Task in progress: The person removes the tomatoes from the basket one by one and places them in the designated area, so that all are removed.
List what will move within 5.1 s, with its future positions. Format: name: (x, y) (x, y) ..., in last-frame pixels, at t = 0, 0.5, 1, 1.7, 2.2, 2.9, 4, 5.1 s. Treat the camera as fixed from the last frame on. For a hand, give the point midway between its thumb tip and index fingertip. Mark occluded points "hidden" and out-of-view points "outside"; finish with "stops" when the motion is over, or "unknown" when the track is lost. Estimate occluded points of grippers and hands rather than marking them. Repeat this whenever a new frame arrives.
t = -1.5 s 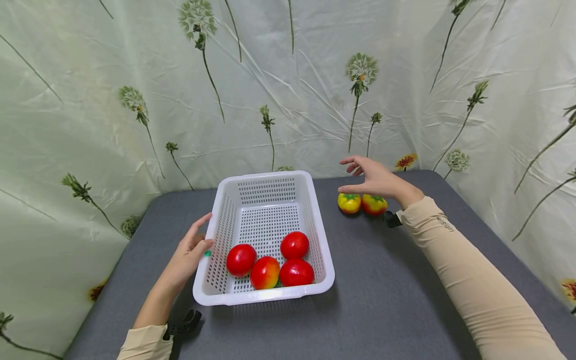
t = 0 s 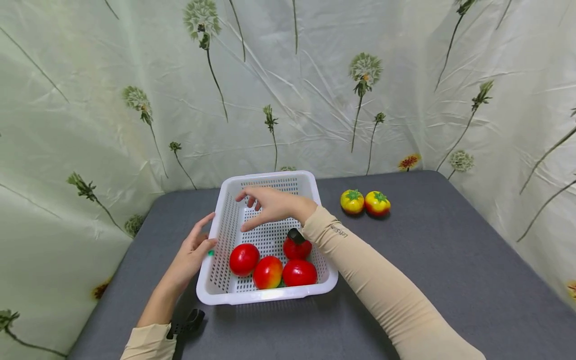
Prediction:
red and yellow tomato: (244, 259) (244, 259) (244, 259) (250, 246) (254, 241) (254, 241) (245, 240) (241, 235)
right hand: (236, 216) (236, 244) (237, 258) (245, 245) (251, 237) (258, 246) (247, 242) (237, 236)

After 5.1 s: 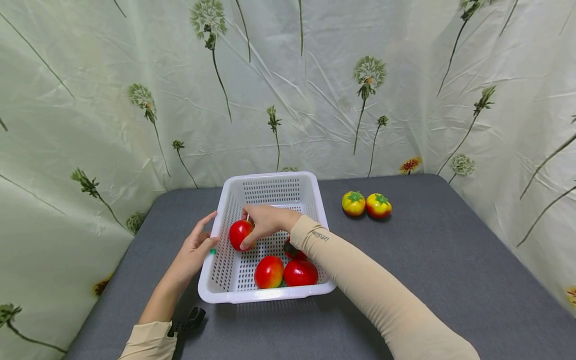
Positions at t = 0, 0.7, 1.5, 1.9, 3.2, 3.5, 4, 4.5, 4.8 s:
red and yellow tomato: (242, 235) (243, 234) (252, 221) (258, 214) (287, 195) (294, 192) (306, 191) (329, 189) (346, 189)
right hand: (239, 235) (238, 234) (247, 221) (253, 215) (283, 196) (290, 193) (303, 193) (325, 191) (341, 189)

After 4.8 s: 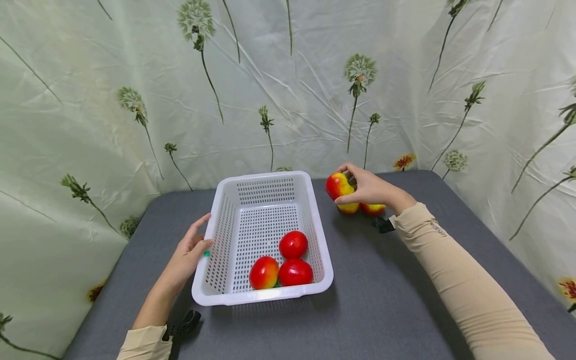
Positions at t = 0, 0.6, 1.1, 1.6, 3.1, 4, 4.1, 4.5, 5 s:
red and yellow tomato: (339, 187) (363, 186) (382, 187) (397, 192) (397, 201) stops
right hand: (334, 188) (358, 186) (376, 188) (392, 193) (393, 202) (398, 200) stops

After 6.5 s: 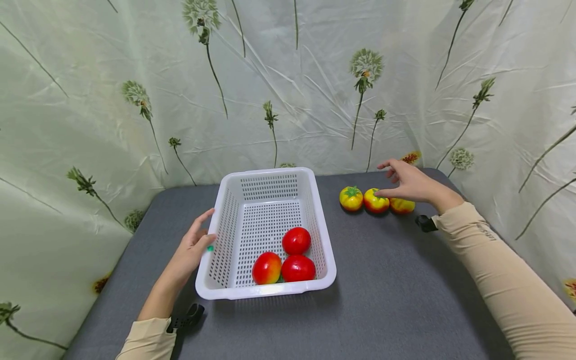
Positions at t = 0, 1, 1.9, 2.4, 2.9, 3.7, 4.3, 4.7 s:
right hand: (375, 181) (326, 195) (294, 214) (285, 229) (281, 235) (283, 239) (288, 244) (287, 244)

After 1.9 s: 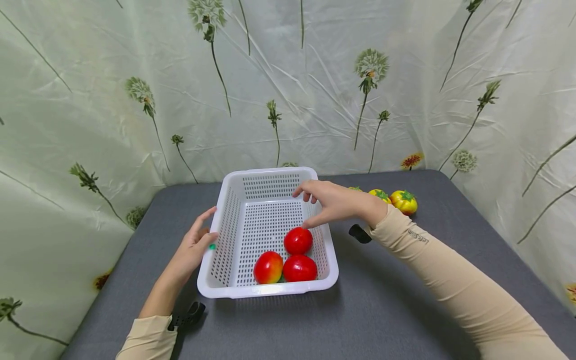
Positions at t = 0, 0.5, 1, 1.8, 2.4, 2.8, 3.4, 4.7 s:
red and yellow tomato: (298, 241) (298, 241) (298, 241) (298, 241) (298, 242) (297, 241) (292, 233) (295, 215)
right hand: (296, 213) (287, 229) (283, 234) (285, 238) (290, 243) (289, 243) (286, 233) (292, 213)

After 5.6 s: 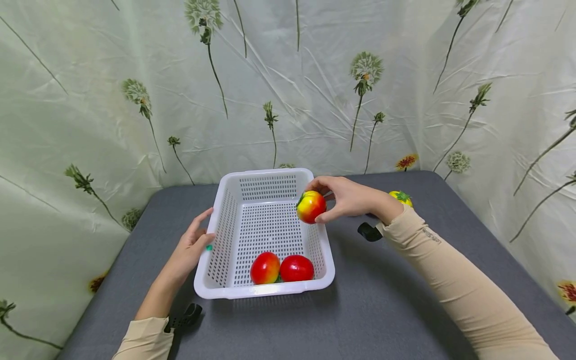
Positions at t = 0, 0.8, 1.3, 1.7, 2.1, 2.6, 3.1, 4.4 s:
red and yellow tomato: (311, 207) (327, 208) (338, 208) (344, 212) (350, 218) (352, 224) stops
right hand: (309, 207) (329, 208) (339, 209) (345, 212) (351, 217) (354, 226) stops

